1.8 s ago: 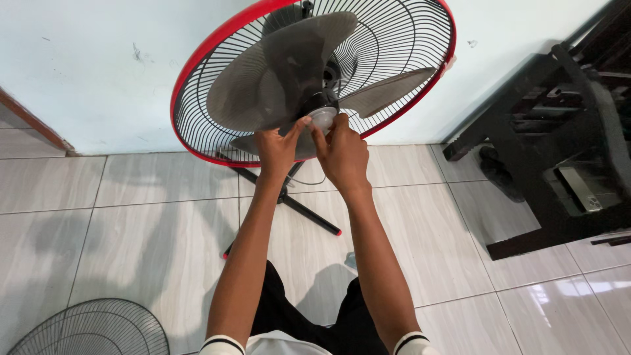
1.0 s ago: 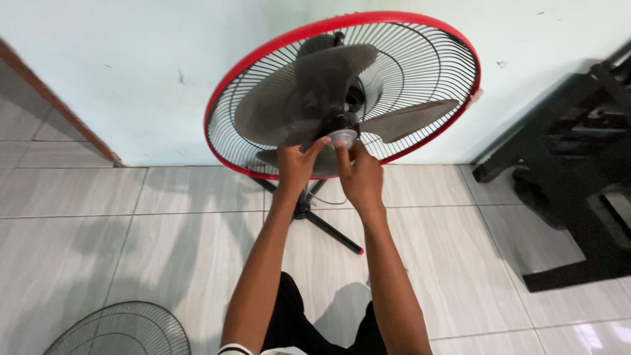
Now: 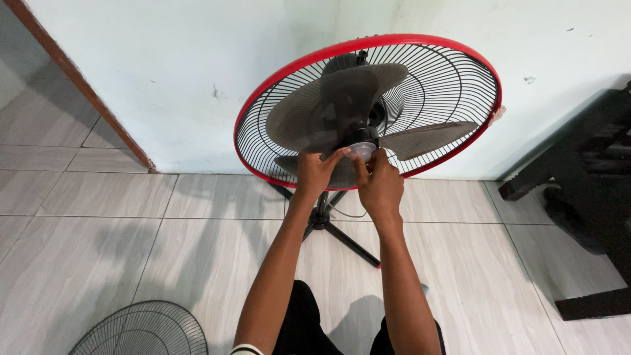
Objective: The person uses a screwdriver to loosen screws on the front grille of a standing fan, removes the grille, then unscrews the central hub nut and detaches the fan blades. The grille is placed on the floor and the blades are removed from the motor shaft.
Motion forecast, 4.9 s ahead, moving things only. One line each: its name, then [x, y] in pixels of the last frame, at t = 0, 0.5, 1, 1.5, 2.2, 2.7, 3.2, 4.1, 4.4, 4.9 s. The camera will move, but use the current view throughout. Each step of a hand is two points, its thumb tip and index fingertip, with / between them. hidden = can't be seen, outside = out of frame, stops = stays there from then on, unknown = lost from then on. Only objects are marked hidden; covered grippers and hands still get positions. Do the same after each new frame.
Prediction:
right hand: [352, 154]/[368, 166] [353, 153]/[363, 166] [348, 153]/[362, 164] [343, 156]/[361, 164] [344, 154]/[358, 164] [348, 153]/[363, 164] [356, 150]/[351, 170] stops

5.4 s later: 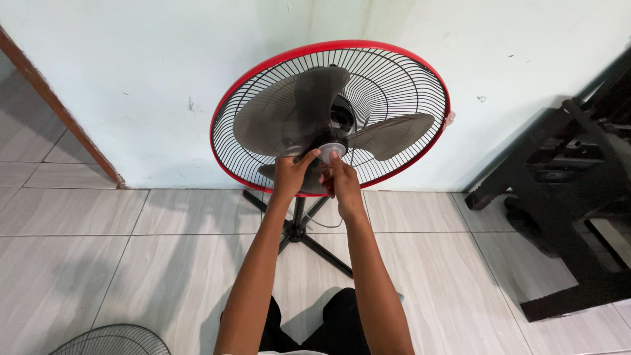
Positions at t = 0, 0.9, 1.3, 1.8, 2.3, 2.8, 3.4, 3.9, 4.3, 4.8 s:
right hand: [336, 150]/[321, 169] [319, 158]/[325, 169] [322, 157]/[324, 173] [327, 153]/[321, 175] [329, 155]/[320, 178] [327, 159]/[328, 176] [329, 153]/[320, 174] [324, 162]/[339, 163] [343, 155]/[322, 170] [321, 163]/[340, 161]

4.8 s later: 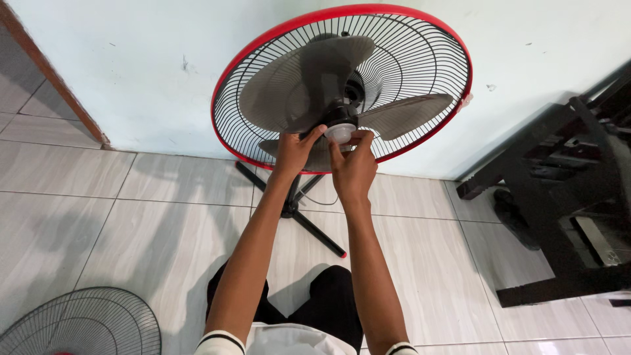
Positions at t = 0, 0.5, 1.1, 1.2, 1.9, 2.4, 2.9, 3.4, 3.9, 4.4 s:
translucent white hub nut: [340, 133] [342, 132] [342, 134] [343, 135] [339, 137] [342, 138] [340, 138] [345, 146] [278, 174] [137, 227]
grey three-blade fan propeller: [338, 116] [341, 119] [341, 120] [341, 121] [341, 122] [341, 124] [341, 123] [339, 128] [328, 135] [328, 135]
left hand: [325, 127]/[323, 123] [326, 129]/[322, 121] [327, 130]/[324, 124] [326, 131]/[323, 124] [324, 133]/[321, 126] [324, 134]/[320, 128] [325, 133]/[321, 126] [323, 136]/[319, 128] [267, 177]/[267, 163] [126, 228]/[130, 222]
right hand: [331, 138]/[352, 137] [339, 135]/[356, 134] [346, 131]/[353, 143] [345, 133]/[358, 138] [346, 135]/[348, 149] [331, 144]/[351, 140] [335, 139]/[355, 145] [340, 142]/[358, 131] [277, 171]/[279, 167] [142, 226]/[136, 216]

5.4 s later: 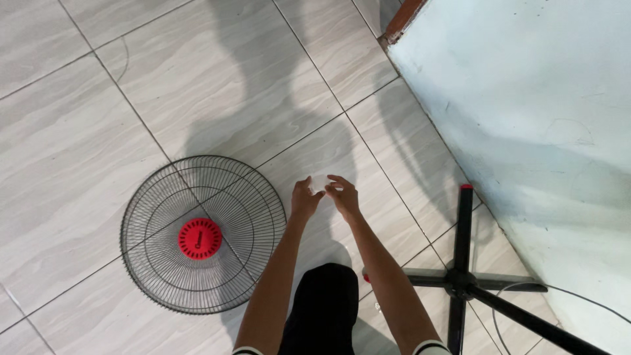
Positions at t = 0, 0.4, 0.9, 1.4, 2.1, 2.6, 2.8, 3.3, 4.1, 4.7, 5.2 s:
translucent white hub nut: [317, 184] [311, 173] [404, 238] stops
left hand: [325, 193]/[310, 177] [313, 185]/[301, 171] [338, 204]/[330, 191] [463, 289]/[468, 276] outside outside outside outside outside outside outside
right hand: [327, 186]/[329, 176] [317, 178]/[319, 169] [347, 204]/[344, 195] [456, 325]/[458, 310] outside outside outside outside outside outside outside

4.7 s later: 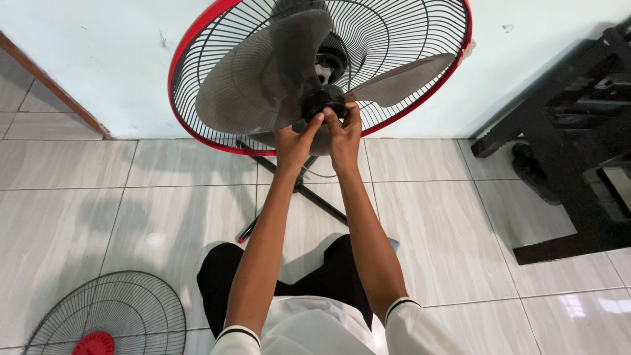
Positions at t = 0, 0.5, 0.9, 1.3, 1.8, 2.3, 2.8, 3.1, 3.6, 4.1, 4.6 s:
left hand: [322, 115]/[314, 102] [322, 119]/[313, 103] [312, 124]/[305, 105] [296, 114]/[294, 106] [297, 111]/[296, 105] [306, 108]/[306, 90] [303, 97]/[308, 84] [304, 94]/[309, 83] [296, 90]/[301, 73] [306, 93]/[305, 75] [301, 93]/[296, 79]

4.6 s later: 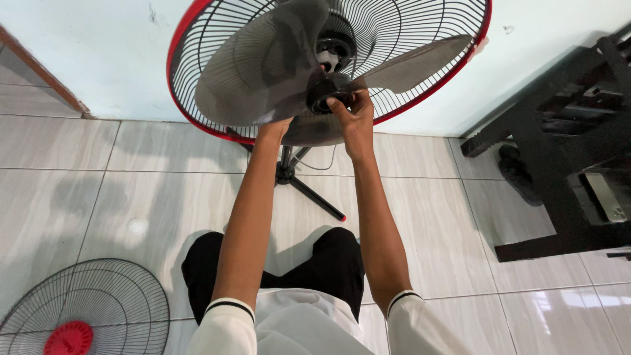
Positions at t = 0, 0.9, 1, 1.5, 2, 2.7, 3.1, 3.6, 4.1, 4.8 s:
left hand: [305, 80]/[301, 66] [301, 79]/[295, 68] [301, 79]/[295, 67] [301, 78]/[295, 64] [298, 77]/[299, 72] [298, 78]/[296, 70] [301, 81]/[297, 74] [299, 81]/[300, 74] [296, 88]/[291, 71] [289, 86]/[292, 79]
right hand: [330, 98]/[340, 90] [324, 98]/[333, 92] [321, 100]/[333, 95] [293, 102]/[363, 73] [299, 93]/[374, 70] [300, 95]/[374, 71] [306, 85]/[385, 74] [307, 86]/[384, 70] [300, 88]/[388, 73] [299, 92]/[393, 75]

